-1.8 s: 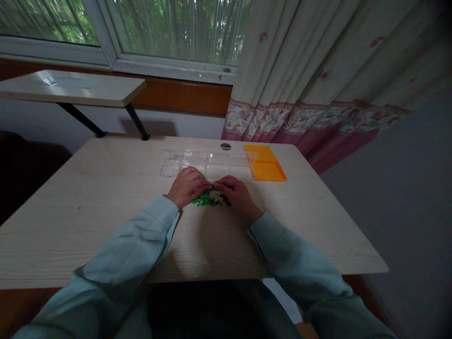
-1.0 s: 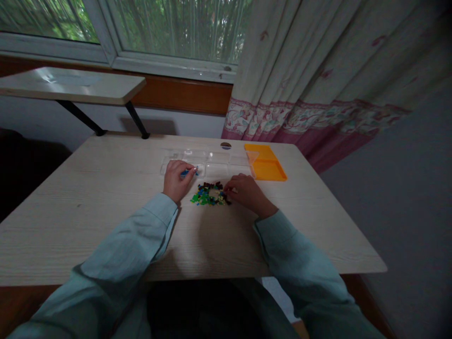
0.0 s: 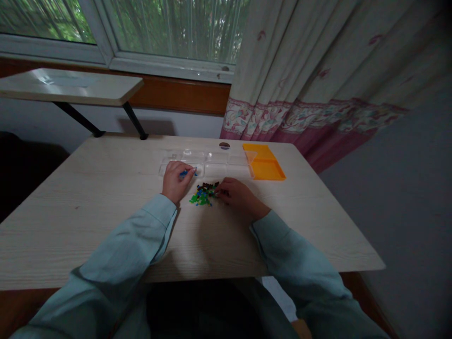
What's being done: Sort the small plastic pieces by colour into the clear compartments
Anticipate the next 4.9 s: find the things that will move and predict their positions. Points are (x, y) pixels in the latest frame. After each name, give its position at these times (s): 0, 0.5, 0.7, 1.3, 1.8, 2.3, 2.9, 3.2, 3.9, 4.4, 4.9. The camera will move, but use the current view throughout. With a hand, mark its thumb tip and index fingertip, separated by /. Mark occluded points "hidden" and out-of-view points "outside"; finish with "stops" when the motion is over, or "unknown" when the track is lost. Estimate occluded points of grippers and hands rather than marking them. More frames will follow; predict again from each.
small blue plastic piece: hidden hidden hidden hidden hidden hidden hidden hidden (220, 174) (214, 183) (212, 185)
left hand: (196, 170)/(194, 172) (196, 169)/(194, 172) (196, 170)/(194, 172) (195, 169)/(194, 172) (195, 169)/(193, 172) (195, 169)/(193, 172) (186, 167)/(186, 167) (185, 165)/(189, 165) (199, 175)/(202, 175) (211, 191)/(212, 184) (211, 190)/(210, 187)
right hand: (219, 195)/(215, 194) (215, 195)/(212, 195) (203, 208)/(201, 203) (220, 186)/(218, 186) (227, 190)/(225, 190) (228, 189)/(223, 189) (226, 189)/(224, 189) (225, 188)/(224, 189) (223, 178)/(220, 175) (215, 183)/(218, 188) (213, 184)/(215, 189)

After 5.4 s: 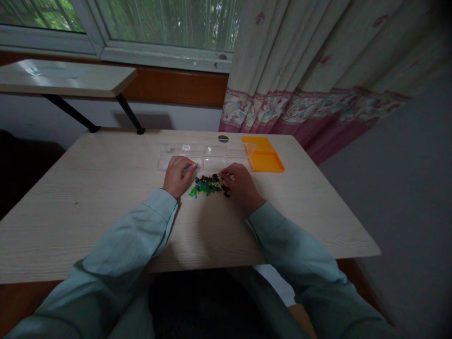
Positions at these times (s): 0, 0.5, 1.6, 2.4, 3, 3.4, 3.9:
small blue plastic piece: hidden hidden (220, 175) (211, 178) (194, 165) hidden hidden
left hand: (196, 166)/(195, 168) (189, 162)/(189, 165) (189, 162)/(189, 161) (209, 181)/(209, 179) (195, 165)/(194, 165) (193, 164)/(192, 164) (190, 164)/(190, 164)
right hand: (222, 174)/(221, 175) (222, 181)/(222, 181) (221, 176)/(220, 177) (213, 178)/(212, 181) (215, 186)/(212, 185) (217, 185)/(214, 185) (219, 176)/(217, 177)

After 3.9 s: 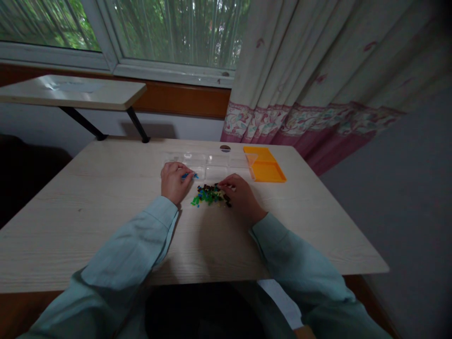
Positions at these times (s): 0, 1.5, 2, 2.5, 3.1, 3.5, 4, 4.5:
left hand: (193, 173)/(192, 173) (201, 177)/(199, 176) (192, 172)/(192, 171) (193, 172)/(192, 171) (192, 171)/(191, 170) (188, 169)/(190, 164) (213, 192)/(215, 182) (212, 190)/(211, 185)

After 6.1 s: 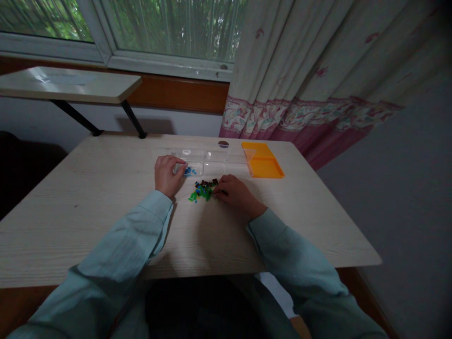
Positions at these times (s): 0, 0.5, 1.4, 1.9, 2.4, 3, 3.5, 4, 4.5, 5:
small blue plastic piece: hidden (217, 180) (216, 176) (211, 181) (200, 174) hidden hidden hidden hidden hidden
left hand: (186, 165)/(184, 165) (186, 164)/(185, 164) (195, 172)/(198, 165) (208, 186)/(212, 180) (201, 173)/(199, 172) (187, 163)/(186, 165) (188, 164)/(187, 166) (188, 165)/(187, 166) (185, 166)/(188, 164) (207, 182)/(212, 174)
right hand: (216, 195)/(214, 194) (218, 182)/(219, 183) (218, 178)/(217, 181) (213, 182)/(211, 186) (213, 183)/(212, 184) (210, 191)/(207, 189) (207, 193)/(205, 192) (208, 192)/(205, 191) (219, 176)/(218, 178) (214, 179)/(213, 180)

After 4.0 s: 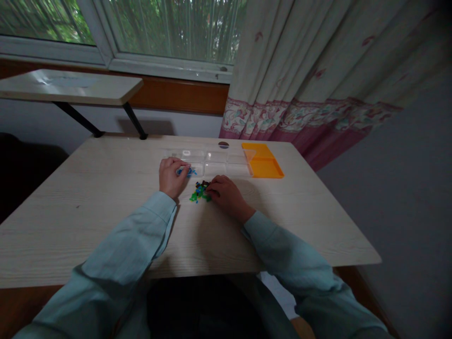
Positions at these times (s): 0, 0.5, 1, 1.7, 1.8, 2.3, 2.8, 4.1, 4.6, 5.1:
small blue plastic piece: hidden (217, 177) (213, 177) (207, 178) (199, 170) hidden hidden hidden hidden hidden
small blue plastic piece: hidden hidden hidden hidden hidden hidden (214, 181) (212, 179) (209, 176) (186, 163)
left hand: (189, 166)/(188, 166) (186, 167)/(189, 165) (208, 183)/(212, 175) (204, 177)/(204, 176) (198, 171)/(198, 171) (185, 163)/(186, 164) (185, 166)/(187, 164) (212, 184)/(211, 183) (208, 179)/(209, 179) (186, 163)/(186, 163)
right hand: (209, 192)/(206, 192) (220, 177)/(218, 178) (215, 179)/(214, 180) (213, 184)/(212, 185) (212, 191)/(210, 191) (213, 196)/(210, 196) (215, 185)/(212, 185) (214, 179)/(212, 183) (215, 180)/(209, 178) (224, 182)/(223, 183)

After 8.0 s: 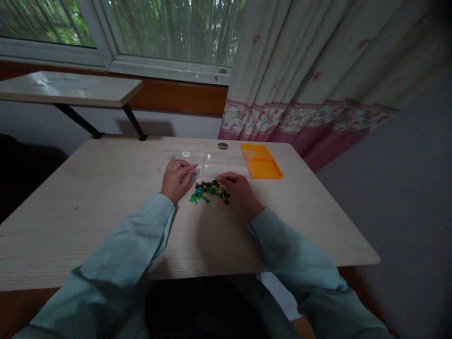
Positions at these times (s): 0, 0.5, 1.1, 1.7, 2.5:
left hand: (194, 171)/(198, 166) (208, 185)/(212, 178) (208, 184)/(212, 179) (208, 183)/(209, 179) (189, 165)/(188, 166)
right hand: (218, 178)/(216, 180) (213, 182)/(210, 184) (213, 181)/(210, 184) (213, 182)/(209, 184) (203, 192)/(200, 190)

